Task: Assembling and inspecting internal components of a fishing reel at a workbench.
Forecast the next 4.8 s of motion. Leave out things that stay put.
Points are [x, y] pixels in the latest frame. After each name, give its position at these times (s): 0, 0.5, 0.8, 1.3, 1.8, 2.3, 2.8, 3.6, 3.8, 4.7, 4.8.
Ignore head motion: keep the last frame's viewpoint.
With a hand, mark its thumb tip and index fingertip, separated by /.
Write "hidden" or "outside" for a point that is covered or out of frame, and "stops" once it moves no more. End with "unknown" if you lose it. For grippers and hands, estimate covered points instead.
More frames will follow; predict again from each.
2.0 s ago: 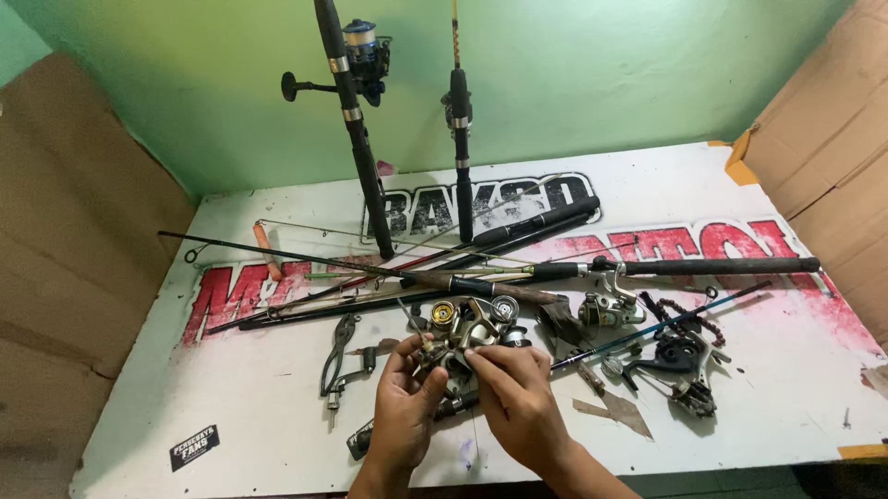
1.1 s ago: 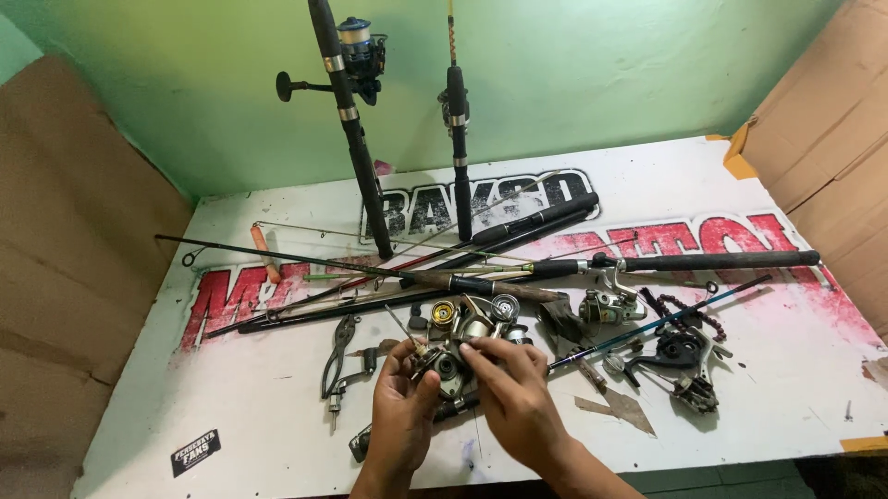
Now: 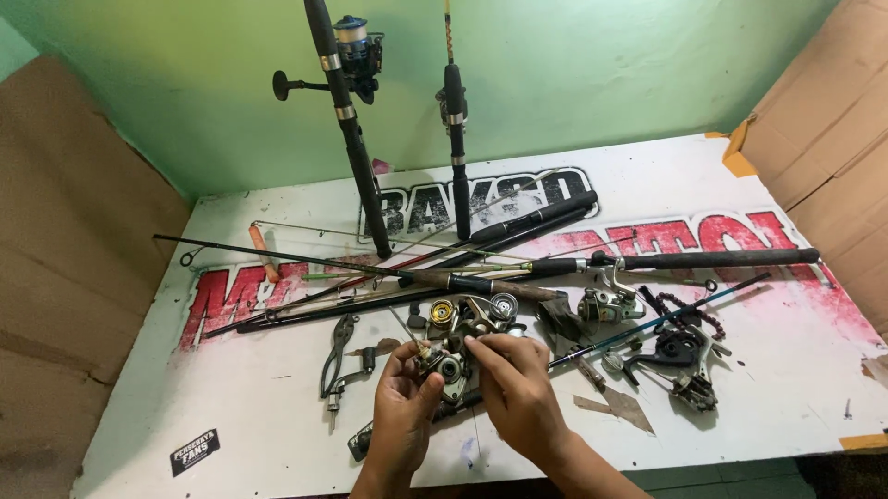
small dark piece of sandpaper: [459, 342] [462, 341] [461, 342] [461, 344] [459, 350] [459, 356] [459, 353] [455, 365] [457, 358] [461, 343] [466, 342]
left hand: [440, 377]/[429, 345] [447, 380]/[433, 344] [446, 379]/[432, 344] [444, 379]/[431, 343] [439, 378]/[426, 341] [435, 375]/[424, 337] [435, 372]/[425, 333] [438, 369]/[426, 329] [438, 369]/[425, 331] [448, 383]/[440, 343] [455, 388]/[445, 347]
right hand: [480, 369]/[467, 342] [486, 369]/[474, 340] [481, 369]/[469, 341] [478, 372]/[468, 348] [474, 372]/[462, 355] [474, 380]/[462, 359] [475, 380]/[461, 359] [471, 384]/[457, 375] [477, 386]/[463, 366] [483, 371]/[471, 349] [484, 366]/[476, 342]

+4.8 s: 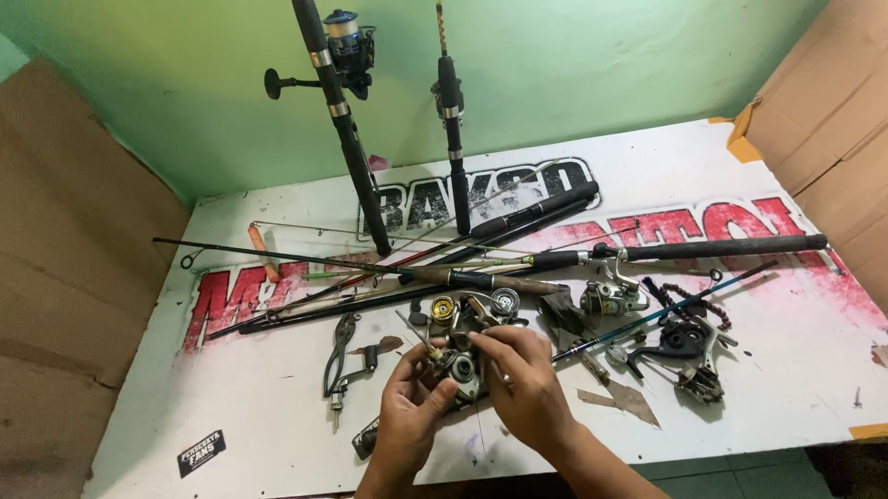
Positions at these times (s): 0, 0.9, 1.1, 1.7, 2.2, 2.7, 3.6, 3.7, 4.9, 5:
silver fishing reel body: [457, 369] [457, 369] [456, 367] [458, 367] [453, 367] [451, 364] [445, 361] stops
small dark piece of sandpaper: [463, 338] [461, 337] [460, 337] [464, 337] [469, 334] [471, 334] [471, 354] [469, 353] [462, 350] [457, 356]
left hand: [454, 385]/[444, 344] [456, 389]/[443, 343] [455, 389]/[444, 342] [454, 389]/[442, 344] [446, 384]/[438, 343] [443, 379]/[441, 341] [434, 374]/[431, 337] stops
right hand: [482, 361]/[473, 338] [485, 365]/[469, 339] [483, 369]/[468, 341] [486, 368]/[472, 337] [485, 367]/[477, 334] [487, 367]/[479, 334] [479, 382]/[471, 359] [478, 385]/[471, 358] [479, 381]/[468, 357] [477, 387]/[462, 365]

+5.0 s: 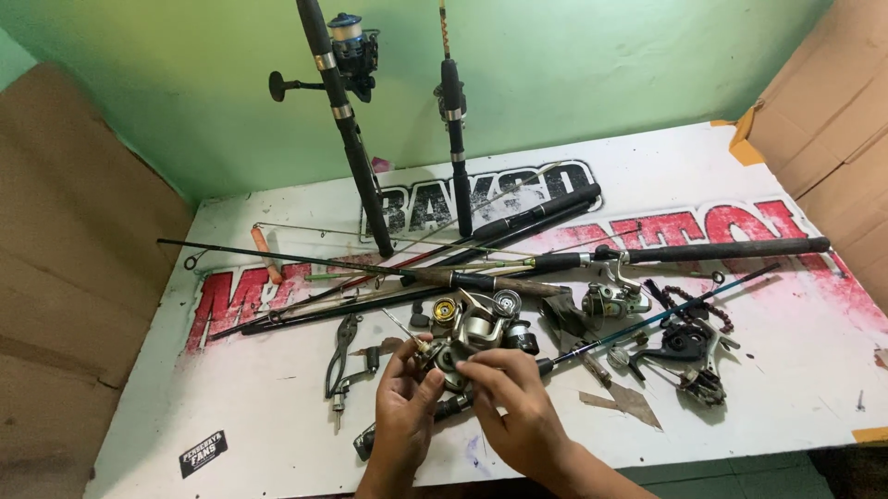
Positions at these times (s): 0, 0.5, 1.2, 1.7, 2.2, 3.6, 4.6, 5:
silver fishing reel body: [441, 360] [440, 362] [442, 361] [444, 361] [446, 360] [459, 377] [430, 370] [444, 381]
small dark piece of sandpaper: [457, 359] [454, 364] [456, 368] [456, 377] [456, 378] [475, 344] [528, 325] [500, 357]
left hand: [439, 375]/[430, 337] [439, 375]/[426, 339] [443, 376]/[431, 334] [439, 376]/[434, 340] [435, 374]/[436, 340] [451, 392]/[442, 344] [421, 380]/[417, 334] [434, 372]/[442, 338]
right hand: [477, 390]/[462, 369] [472, 393]/[459, 374] [471, 396]/[462, 381] [468, 399]/[461, 392] [469, 401]/[462, 392] [484, 368]/[477, 348] [538, 338]/[529, 325] [506, 361]/[490, 362]

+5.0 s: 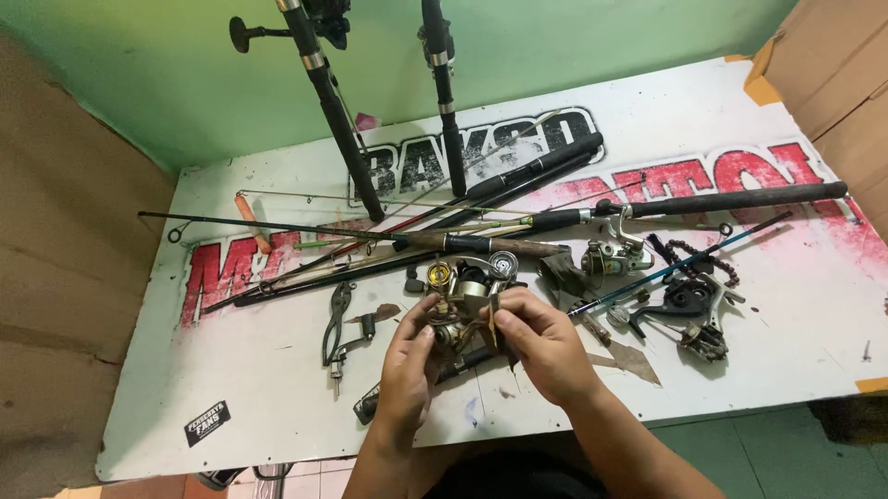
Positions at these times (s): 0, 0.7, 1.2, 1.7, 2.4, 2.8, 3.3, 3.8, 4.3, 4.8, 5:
silver fishing reel body: [441, 338] [440, 349] [440, 357] [441, 350] [439, 348] [438, 351] [440, 349] [441, 345] stops
small dark piece of sandpaper: [497, 313] [457, 324] [446, 331] [443, 329] [447, 323] [445, 324] [442, 322] [443, 319] [451, 324] stops
left hand: [431, 330]/[439, 296] [462, 367]/[443, 301] [460, 370]/[458, 340] [452, 367]/[454, 328] [454, 364]/[452, 330] [454, 366]/[449, 331] [464, 372]/[440, 325] [458, 365]/[435, 315] [467, 370]/[441, 315] stops
right hand: [503, 317]/[487, 319] [462, 359]/[449, 348] [465, 365]/[455, 350] [472, 371]/[454, 350] [474, 367]/[455, 343] [475, 370]/[455, 346] [469, 363]/[454, 336] [469, 361]/[455, 333] [468, 357]/[462, 342] stops

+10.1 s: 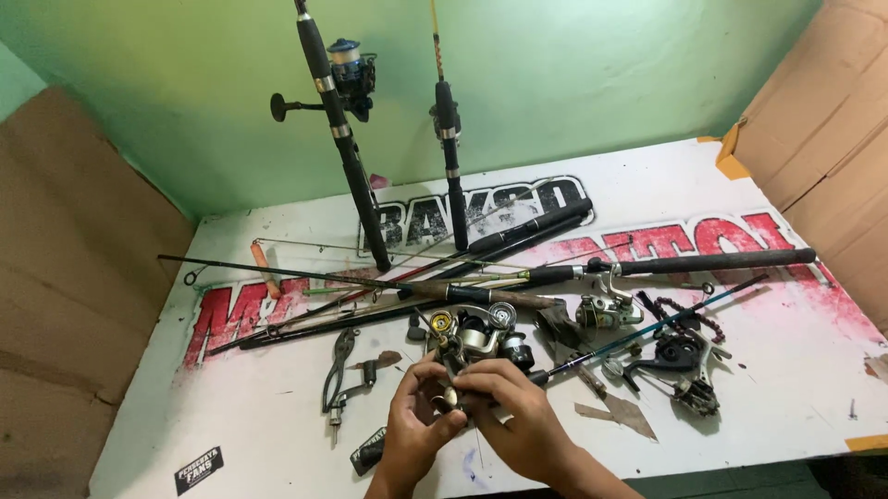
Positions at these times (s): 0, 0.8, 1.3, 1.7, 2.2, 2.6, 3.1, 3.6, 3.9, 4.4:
left hand: [463, 417]/[446, 376] [462, 410]/[448, 368] [460, 409]/[446, 370] [460, 408]/[445, 368] [459, 408]/[441, 362] [459, 408]/[443, 370] [464, 415]/[447, 373] [464, 415]/[433, 358] [463, 413]/[434, 352] [466, 419]/[438, 348]

